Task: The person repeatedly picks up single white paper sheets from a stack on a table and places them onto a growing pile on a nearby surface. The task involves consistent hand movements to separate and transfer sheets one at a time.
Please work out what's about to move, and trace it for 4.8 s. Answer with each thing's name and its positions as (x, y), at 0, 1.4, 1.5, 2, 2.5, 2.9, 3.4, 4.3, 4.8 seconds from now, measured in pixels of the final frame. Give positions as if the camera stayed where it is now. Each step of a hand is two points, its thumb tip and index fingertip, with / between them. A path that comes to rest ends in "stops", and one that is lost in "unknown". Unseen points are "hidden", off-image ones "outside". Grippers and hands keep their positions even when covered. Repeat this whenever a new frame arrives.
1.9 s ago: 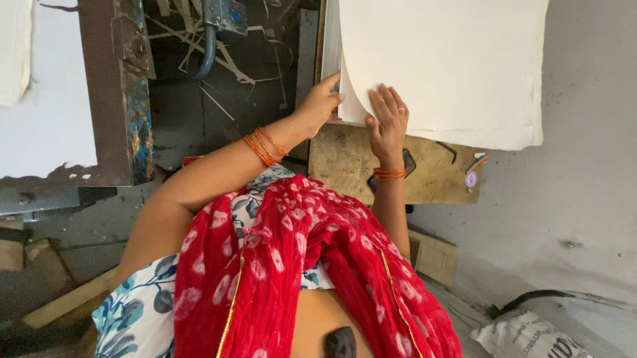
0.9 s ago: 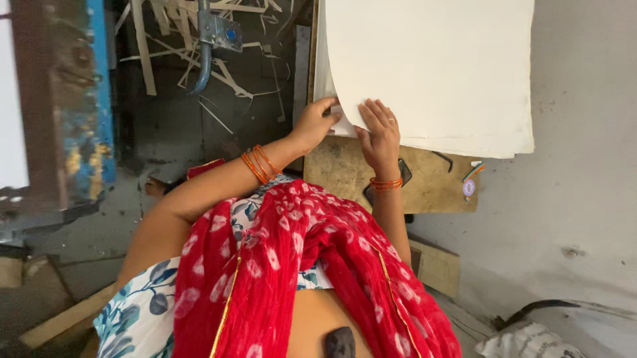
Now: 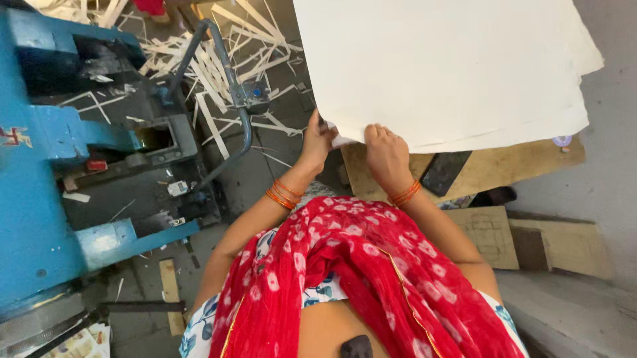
white paper sheets: (438, 55) (456, 42) (459, 46) outside (364, 68) (370, 62) outside (372, 98) (432, 81)
left hand: (334, 127)/(327, 102) (355, 118)/(358, 101) (365, 102)/(367, 81) (432, 54)/(434, 30) (272, 119)/(274, 102) (272, 75)/(261, 34) outside (290, 81)/(277, 57) (321, 135)/(320, 102)
right hand: (369, 136)/(369, 129) (565, 183)/(550, 162) (583, 176)/(554, 151) (479, 139)/(479, 127) (543, 139)/(508, 140) (461, 131)/(466, 123) (514, 37)/(522, 30) (473, 124)/(489, 105) (517, 148)/(525, 132)

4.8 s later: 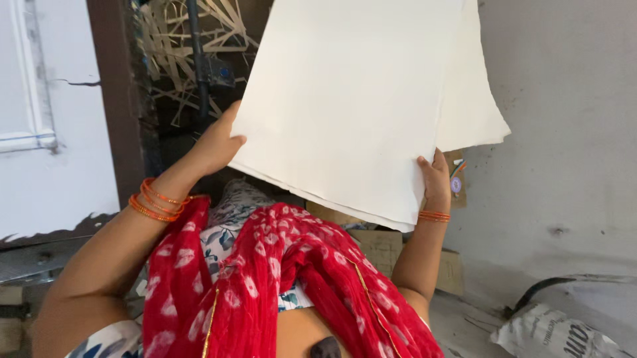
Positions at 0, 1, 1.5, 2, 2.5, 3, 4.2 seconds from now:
white paper sheets: (350, 94) outside hidden hidden hidden hidden hidden
thick stack of white paper: (473, 94) (473, 94) (473, 94) (473, 94) (473, 94) (473, 94) (374, 33)
left hand: (242, 139)/(241, 104) outside unknown
right hand: (418, 159)/(423, 146) (120, 40)/(123, 10) (177, 31)/outside (360, 150)/(366, 126) (336, 91)/(337, 88) (319, 101)/(333, 85) (450, 101)/(463, 101)

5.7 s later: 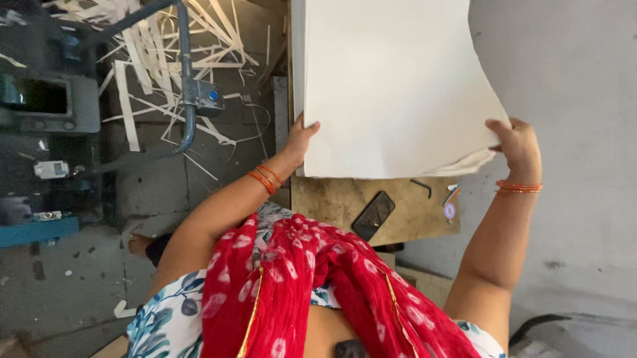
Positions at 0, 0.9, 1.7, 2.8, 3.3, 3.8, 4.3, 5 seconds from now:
white paper sheets: hidden hidden hidden (384, 104) (380, 99) (379, 89) (377, 99) (369, 107)
thick stack of white paper: (388, 80) (383, 82) (372, 92) (373, 108) stops
left hand: (319, 125)/(317, 110) (317, 118)/(316, 114) (316, 130)/(320, 124) (320, 151)/(322, 139) (322, 149)/(325, 143) (327, 153)/(326, 145) (320, 155)/(324, 148) (316, 144)/(324, 143)
right hand: (492, 130)/(491, 135) (462, 141)/(485, 134) (444, 145)/(464, 141) (369, 137)/(391, 132) (366, 140)/(387, 131) (326, 127)/(345, 126) (323, 132)/(339, 118) (313, 127)/(325, 117)

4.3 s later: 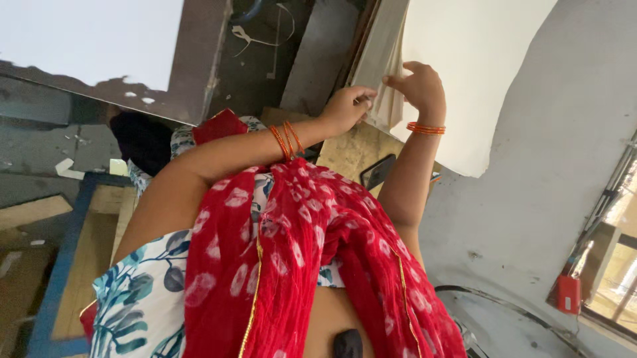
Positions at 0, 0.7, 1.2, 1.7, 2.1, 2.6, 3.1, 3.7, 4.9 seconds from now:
white paper sheets: (463, 65) (454, 71) (472, 76) (381, 43) (385, 15) outside outside outside outside
left hand: (369, 105)/(375, 97) (372, 90)/(378, 92) (371, 95)/(372, 92) (229, 77)/(234, 59) (212, 71)/(218, 35) unknown
right hand: (384, 80)/(405, 67) (381, 71)/(395, 62) (381, 104)/(388, 97) (429, 185)/(434, 178) (406, 170)/(413, 162) (431, 131)/(460, 96) outside outside (366, 71)/(390, 82)

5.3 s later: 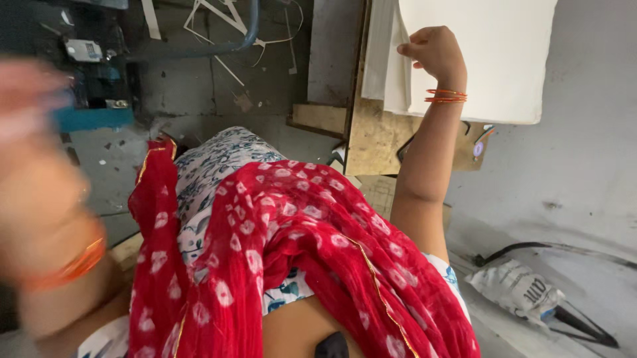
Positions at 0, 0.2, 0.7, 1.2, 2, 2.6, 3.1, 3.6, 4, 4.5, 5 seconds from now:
white paper sheets: (478, 45) (473, 43) outside outside outside (110, 1) stops
white paper sheets: hidden hidden hidden hidden hidden outside (508, 44) (479, 16) (472, 5) outside outside
left hand: (50, 113)/(21, 92) (332, 113)/(340, 92) (320, 96)/(332, 75) (201, 45)/outside outside unknown
right hand: (404, 49)/(412, 46) (391, 48)/(399, 47) (453, 75)/(461, 58) (431, 125)/(436, 103) outside (420, 43)/(442, 42) (429, 56)/(444, 53) (384, 28)/(406, 25) (372, 26)/(396, 21) (446, 44)/(454, 31) (422, 122)/(436, 105)

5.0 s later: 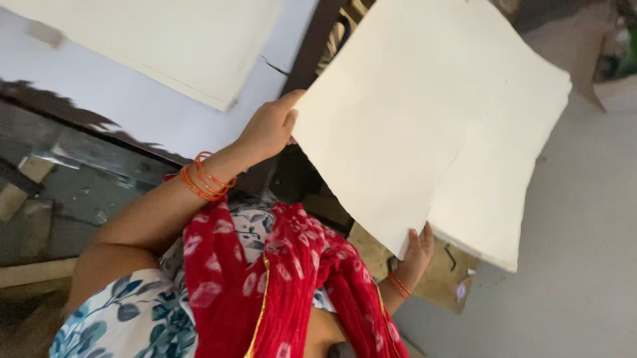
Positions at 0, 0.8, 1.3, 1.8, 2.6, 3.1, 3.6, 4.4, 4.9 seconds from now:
white paper sheets: (393, 114) outside (259, 61) (259, 61) (259, 61) (259, 61) (259, 61) (259, 61) outside
white paper sheets: hidden hidden (486, 162) (477, 183) (457, 162) (457, 159) (464, 138) outside (421, 47)
left hand: (292, 113)/(301, 94) (78, 46)/(63, 46) unknown
right hand: (413, 231)/(424, 221) (308, 111)/(319, 92) (413, 180)/(435, 182) (418, 178)/(427, 176) (383, 156)/(399, 151) (376, 157)/(393, 151) (466, 213)/(480, 214) (318, 94)/(326, 75) (535, 183)/(564, 170)

